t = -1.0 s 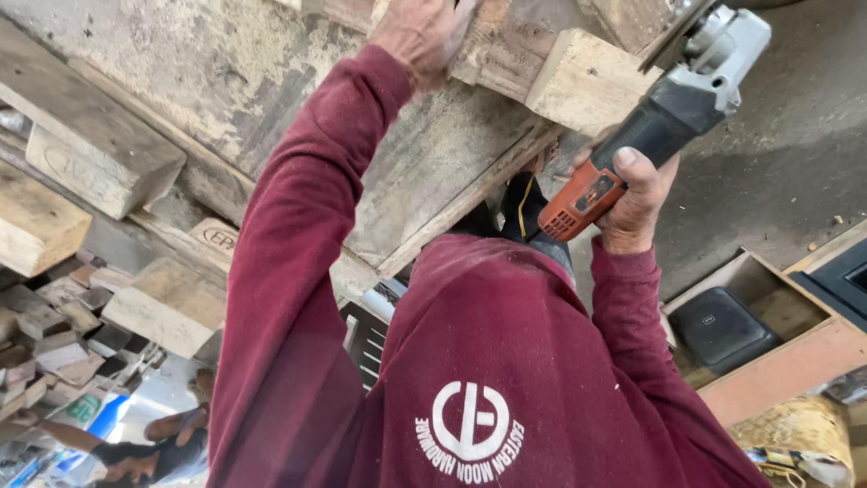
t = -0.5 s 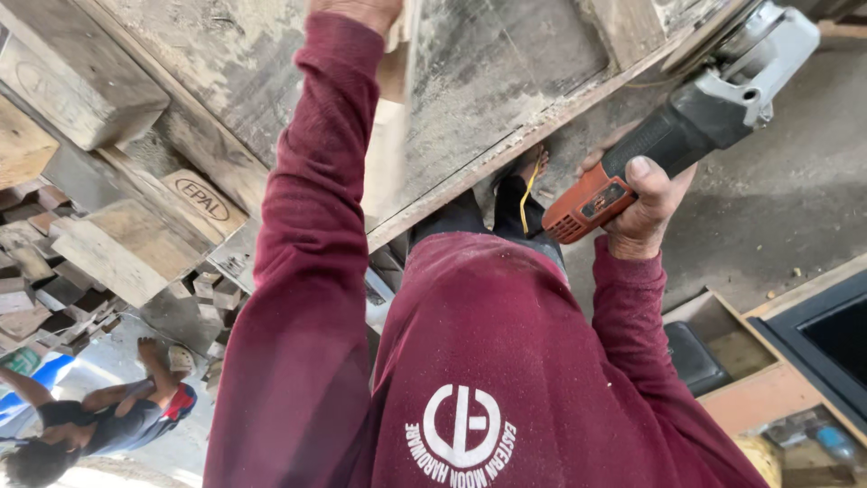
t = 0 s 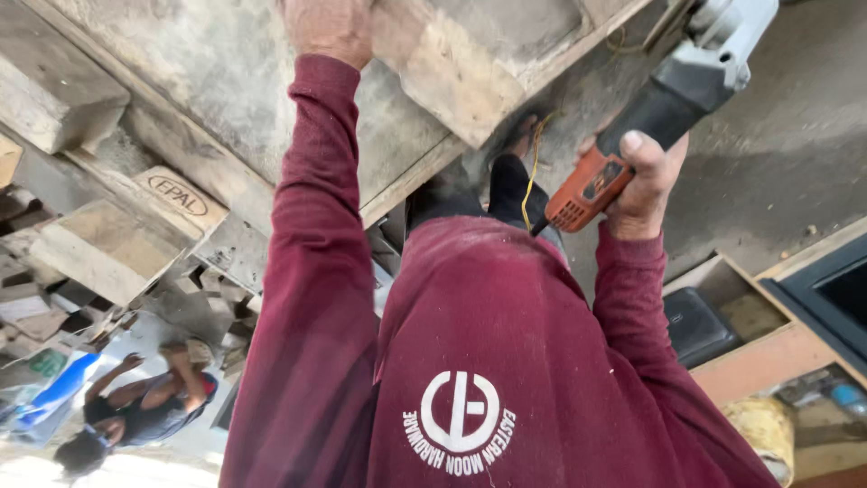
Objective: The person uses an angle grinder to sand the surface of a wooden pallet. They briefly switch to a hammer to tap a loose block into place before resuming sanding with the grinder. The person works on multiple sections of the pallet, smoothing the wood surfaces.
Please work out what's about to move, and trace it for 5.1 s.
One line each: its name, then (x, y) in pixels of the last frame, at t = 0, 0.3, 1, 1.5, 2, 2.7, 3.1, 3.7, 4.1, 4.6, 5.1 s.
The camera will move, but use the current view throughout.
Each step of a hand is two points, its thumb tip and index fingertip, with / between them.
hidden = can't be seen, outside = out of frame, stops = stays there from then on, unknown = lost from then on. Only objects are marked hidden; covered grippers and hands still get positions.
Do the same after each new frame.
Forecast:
orange and grey angle grinder: (660, 115) (648, 116) (634, 125) (639, 123) (566, 147) (553, 143) (557, 138) (552, 139) (560, 142) (560, 154) (558, 165)
wooden pallet section with blocks: (375, 8) outside outside outside (352, 22) (350, 28) (345, 28) (344, 33) (348, 25) (350, 16) (357, 15)
right hand: (631, 138)/(626, 109) (624, 140)/(629, 109) (623, 135)/(608, 126) (626, 135)/(623, 115) (564, 173)/(553, 134) (549, 156)/(540, 129) (551, 148)/(546, 122) (545, 160)/(542, 129) (555, 160)/(547, 122) (552, 175)/(546, 132) (551, 186)/(545, 146)

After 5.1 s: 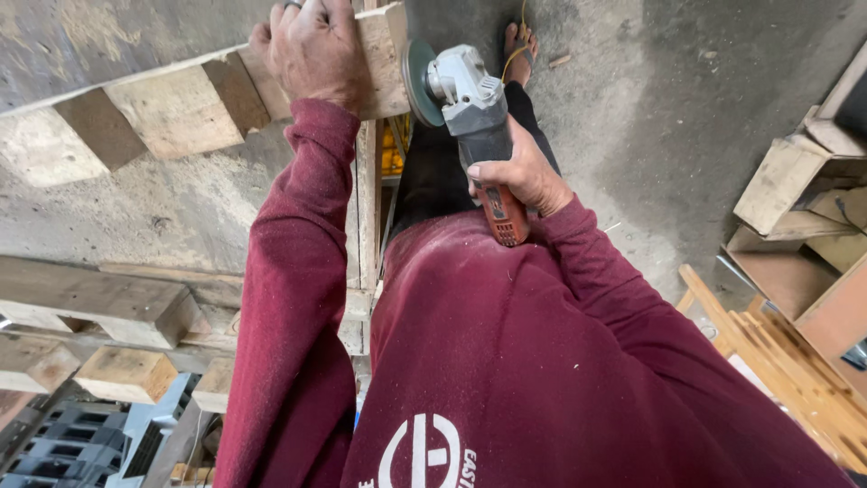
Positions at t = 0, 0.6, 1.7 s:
right hand: (476, 169)/(469, 119) (478, 183)/(473, 133) (489, 150)/(476, 109)

